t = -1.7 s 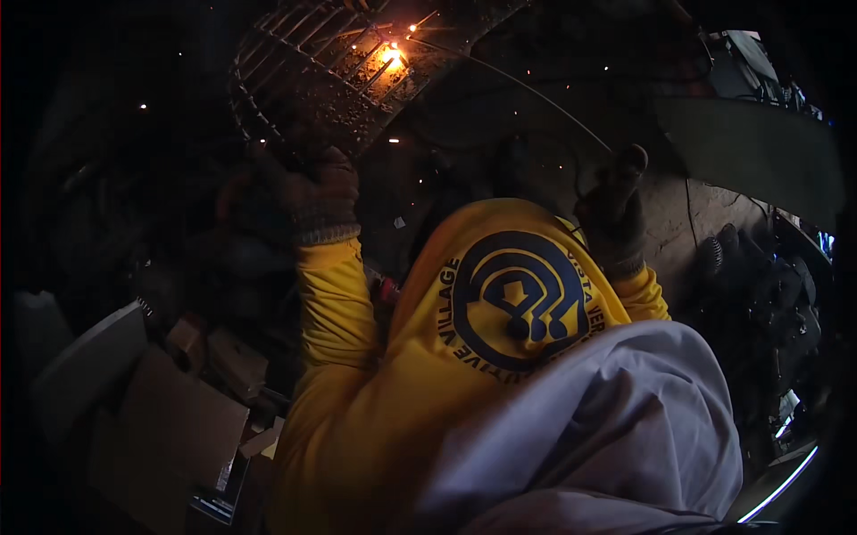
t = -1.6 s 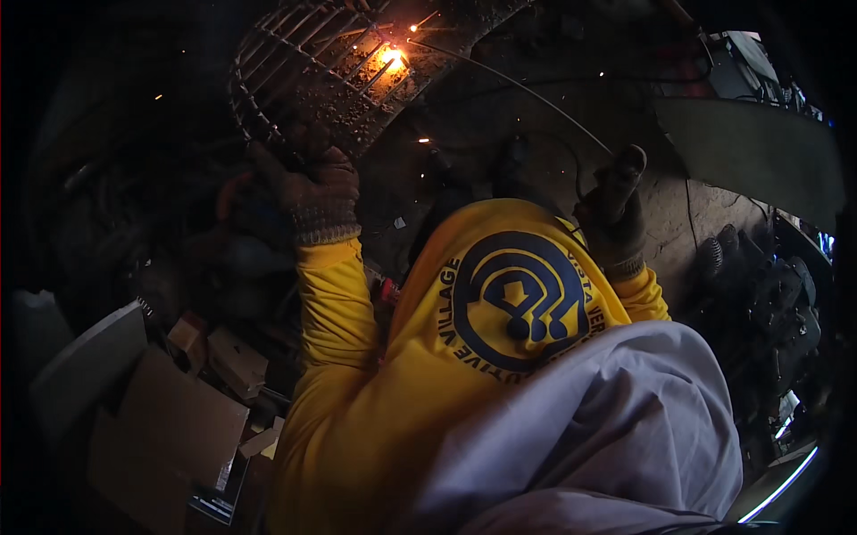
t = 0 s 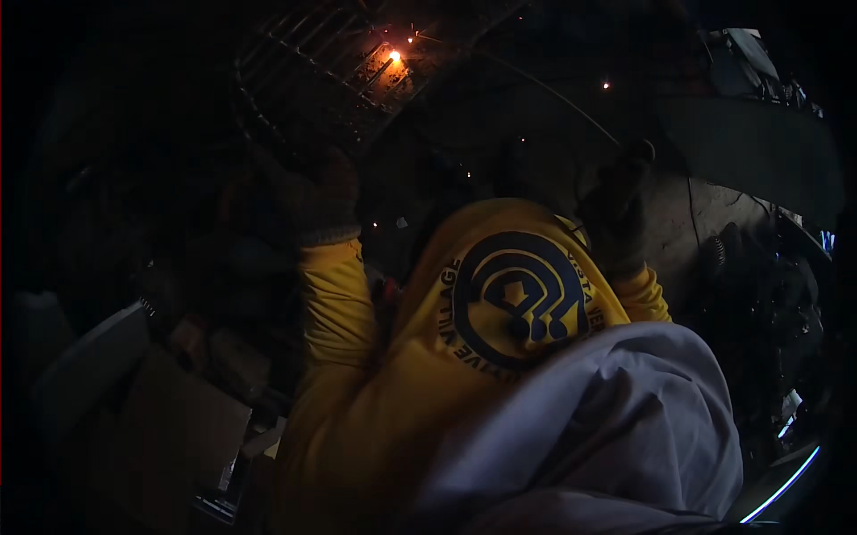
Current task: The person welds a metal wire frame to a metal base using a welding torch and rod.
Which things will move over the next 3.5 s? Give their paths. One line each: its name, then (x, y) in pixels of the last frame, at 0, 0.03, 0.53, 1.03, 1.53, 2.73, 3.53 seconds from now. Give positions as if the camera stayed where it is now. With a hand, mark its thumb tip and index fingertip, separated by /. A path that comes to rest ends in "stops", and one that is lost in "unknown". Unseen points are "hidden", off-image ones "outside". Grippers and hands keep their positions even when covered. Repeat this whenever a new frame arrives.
metal wire basket frame: (319, 67) (319, 66) (317, 71) (315, 73) (314, 76) (321, 102) (288, 113)
welding electrode holder with rod: (627, 178) (626, 178) (617, 184) (618, 190) (622, 186) (637, 189) (646, 172)
left hand: (253, 145)/(285, 116) (253, 143)/(286, 114) (248, 151)/(280, 130) (248, 149)/(278, 134) (246, 149)/(278, 131) (249, 165)/(277, 125) (240, 179)/(257, 152)
right hand: (595, 187)/(614, 160) (591, 192)/(614, 162) (582, 213)/(598, 178) (584, 216)/(598, 183) (587, 214)/(600, 194) (598, 215)/(611, 182) (599, 193)/(622, 164)

